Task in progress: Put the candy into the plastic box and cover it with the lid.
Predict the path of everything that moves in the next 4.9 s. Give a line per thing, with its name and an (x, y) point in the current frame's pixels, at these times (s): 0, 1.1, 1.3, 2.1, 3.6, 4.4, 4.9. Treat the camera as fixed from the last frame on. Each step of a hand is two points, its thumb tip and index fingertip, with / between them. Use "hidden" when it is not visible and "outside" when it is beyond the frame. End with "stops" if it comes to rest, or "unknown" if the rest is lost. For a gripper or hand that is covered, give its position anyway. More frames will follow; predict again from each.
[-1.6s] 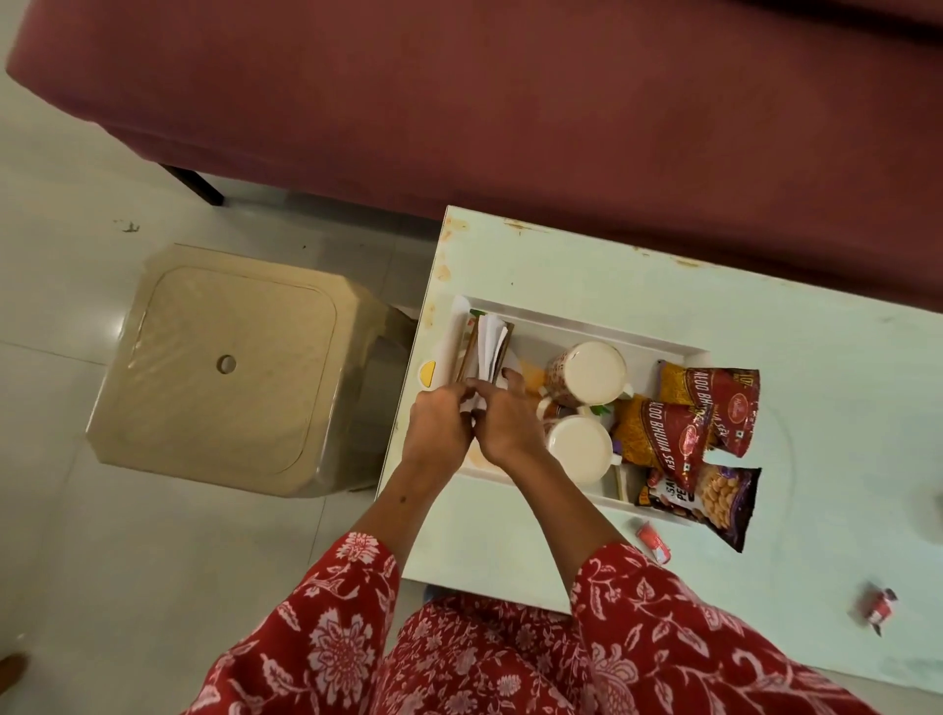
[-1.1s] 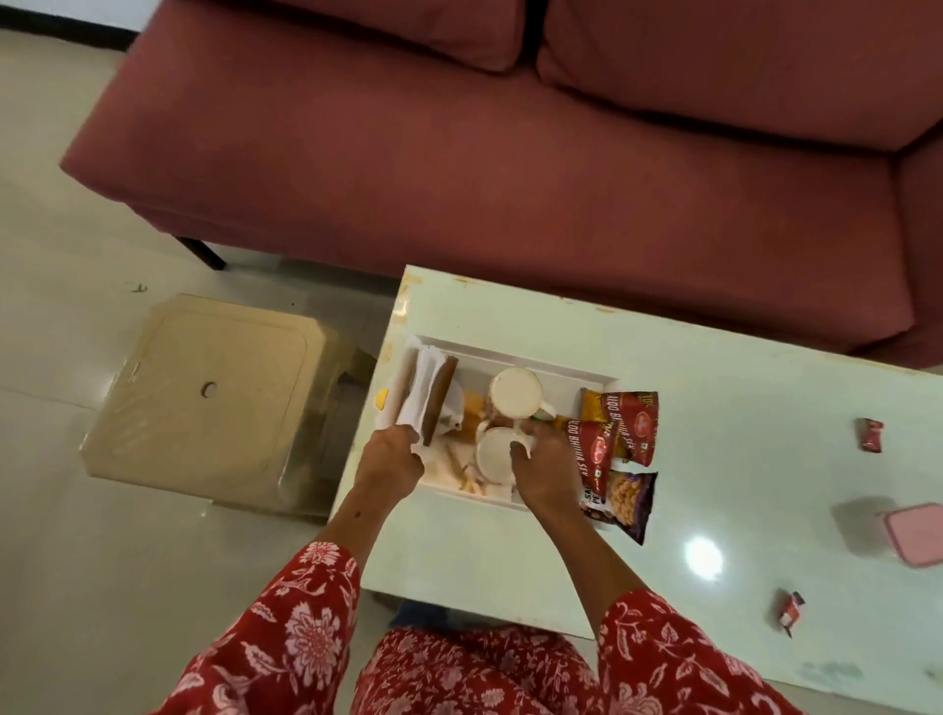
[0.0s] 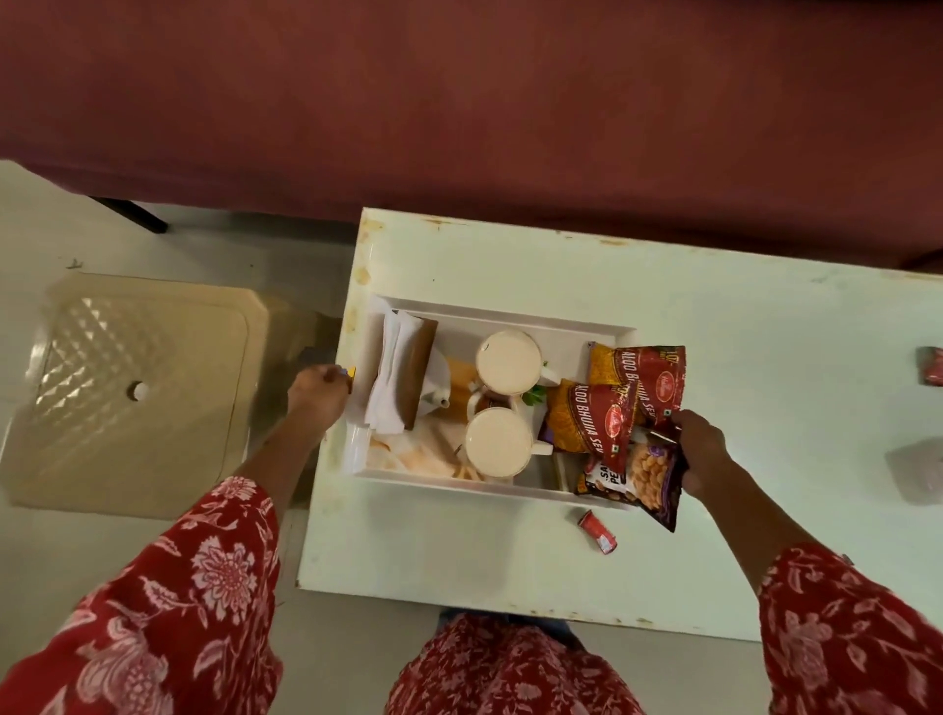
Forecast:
white serving tray with mugs and snacks: (491, 401) (611, 419) (679, 428) stops
white paper tissues: (393, 369) (486, 386) (552, 391) (572, 389) stops
pink plastic lid: outside outside outside outside outside outside (913, 577)
clear plastic box: (925, 470) (925, 470) (925, 470) (925, 470) (925, 470) outside (862, 567)
left hand: (342, 372)/(341, 369) (451, 423)/(436, 395) (521, 428)/(498, 399) (536, 421)/(523, 392) (895, 480)/(890, 463) outside outside/(867, 562)
right hand: (662, 419)/(654, 427) (803, 379)/(778, 409) (904, 376)/(855, 421) (880, 383)/(845, 421) outside outside outside/(918, 570)

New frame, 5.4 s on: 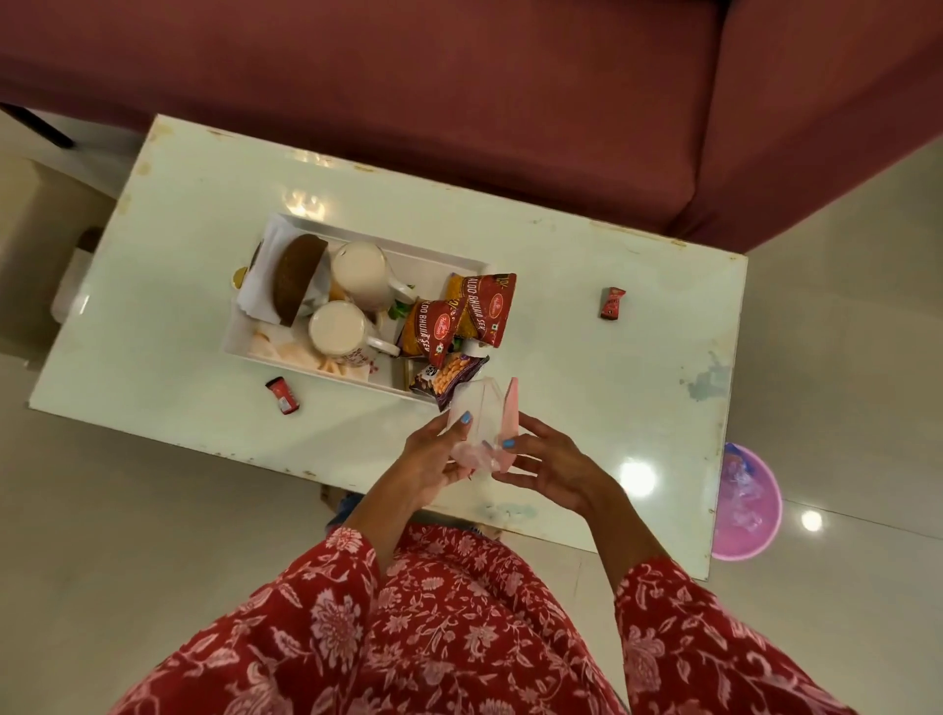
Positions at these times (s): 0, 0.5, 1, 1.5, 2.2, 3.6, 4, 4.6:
pink plastic lid: (510, 419) (593, 433) stops
clear plastic box: (477, 420) (496, 455) (504, 444) (527, 398) stops
red wrapped candy: (281, 395) (281, 395) (281, 395) (281, 395) (281, 395) (497, 436) (531, 401) (531, 401)
red wrapped candy: (477, 456) (477, 456) (477, 456) (477, 456) (465, 444) (547, 406) stops
left hand: (471, 417)/(467, 414) (477, 441)/(489, 456) (474, 455)/(475, 471) (415, 474)/(419, 482) (307, 422)/(305, 424) (498, 443)/(495, 445) (524, 414)/(528, 406) (516, 421)/(524, 414)
right hand: (497, 451)/(497, 417) (576, 444)/(615, 446) (533, 475)/(536, 465) (557, 441)/(564, 446) (441, 462)/(453, 459) (539, 414)/(540, 406) (575, 407)/(568, 396) (573, 339)/(589, 304)

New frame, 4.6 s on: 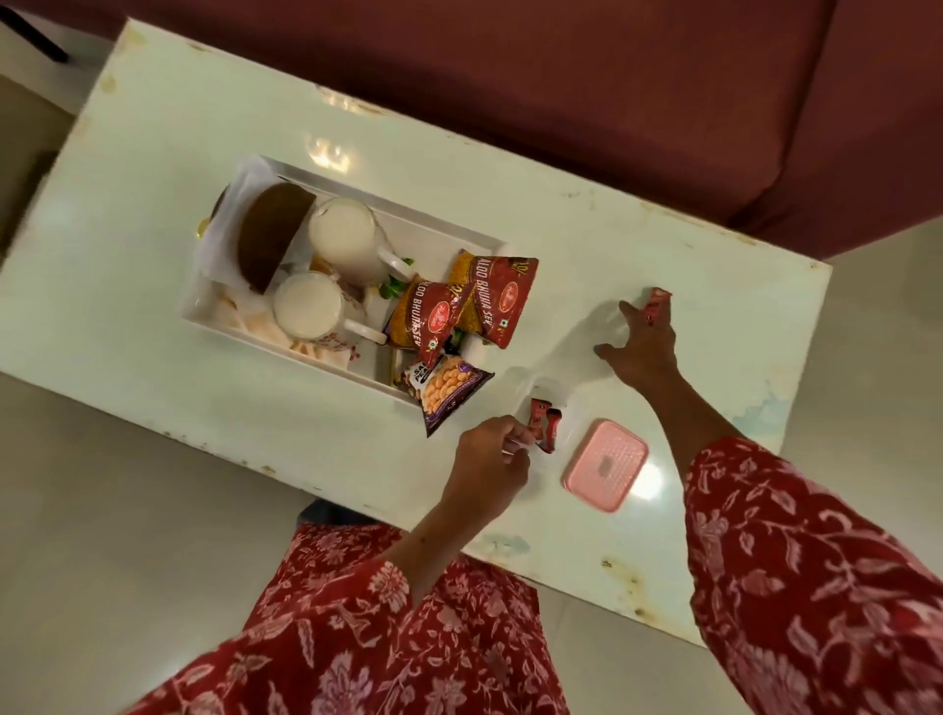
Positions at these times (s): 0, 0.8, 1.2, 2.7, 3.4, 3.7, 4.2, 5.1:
pink plastic lid: (606, 464) (606, 464) (598, 463) (503, 464) (507, 465) (510, 464) (534, 396) (519, 360)
clear plastic box: (539, 411) (539, 411) (539, 411) (500, 467) (501, 471) (508, 467) (536, 402) (529, 367)
red wrapped candy: (656, 305) (534, 426) (516, 431) hidden hidden hidden hidden hidden
left hand: (515, 446)/(526, 439) (498, 482)/(498, 469) (485, 500)/(485, 487) (488, 506)/(479, 422) (480, 505)/(501, 408) (491, 509)/(489, 398) (476, 471)/(459, 422) (436, 473)/(423, 441)
right hand: (599, 348)/(624, 305) (557, 444)/(545, 419) (577, 516)/(620, 422) (497, 512)/(518, 414) (510, 510)/(536, 411) (509, 505)/(561, 420) (548, 425)/(553, 417) (468, 380)/(501, 360)

